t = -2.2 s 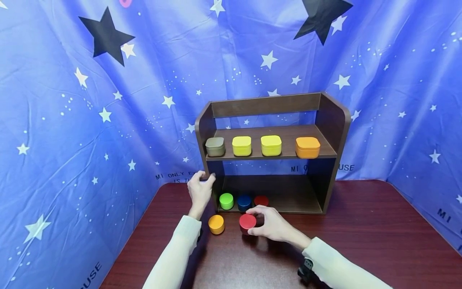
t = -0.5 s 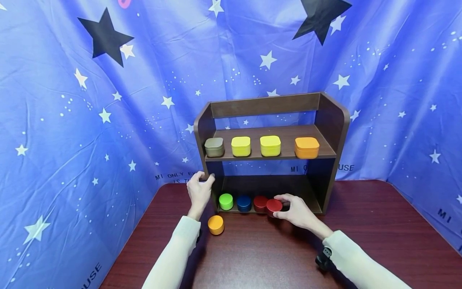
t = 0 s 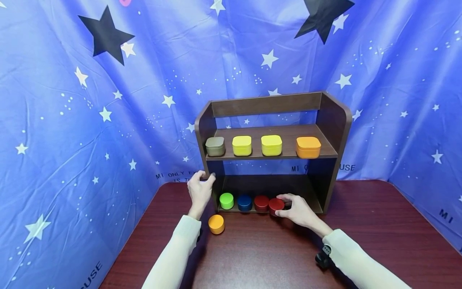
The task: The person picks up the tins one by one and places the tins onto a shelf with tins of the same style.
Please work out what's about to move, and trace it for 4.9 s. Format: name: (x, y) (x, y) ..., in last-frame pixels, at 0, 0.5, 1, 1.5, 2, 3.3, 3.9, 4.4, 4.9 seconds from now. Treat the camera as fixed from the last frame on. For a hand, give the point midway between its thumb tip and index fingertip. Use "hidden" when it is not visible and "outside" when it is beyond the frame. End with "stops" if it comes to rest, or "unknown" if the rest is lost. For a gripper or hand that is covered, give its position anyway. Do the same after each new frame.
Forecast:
right hand: (280, 207) (281, 206) (282, 207) (282, 206) (284, 202) (244, 215) (230, 224) (226, 226) (223, 227)

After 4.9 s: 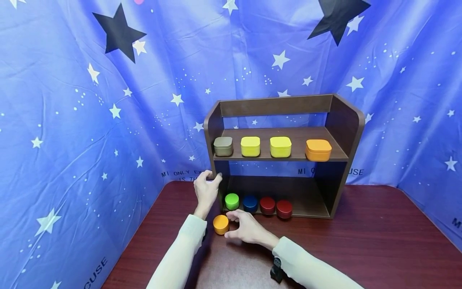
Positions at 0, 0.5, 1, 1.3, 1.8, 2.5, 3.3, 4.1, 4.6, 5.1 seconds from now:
round orange tin: (221, 225) (221, 225) (221, 225) (221, 225) (221, 225) (223, 223) (237, 217) (256, 208) (267, 203) (278, 200)
right hand: (229, 227) (226, 226) (224, 226) (224, 226) (223, 226) (225, 225) (240, 218) (259, 209) (270, 204) (283, 200)

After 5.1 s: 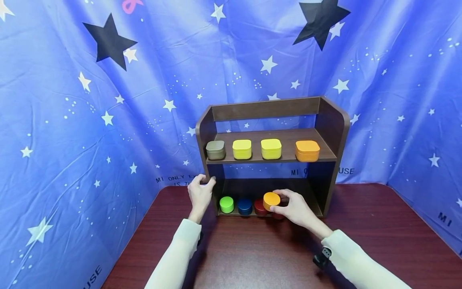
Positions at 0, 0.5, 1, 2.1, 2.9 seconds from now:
round orange tin: (271, 201) (280, 200) (288, 200) (295, 201) (300, 205)
right hand: (276, 201) (284, 199) (291, 200) (300, 202) (304, 206)

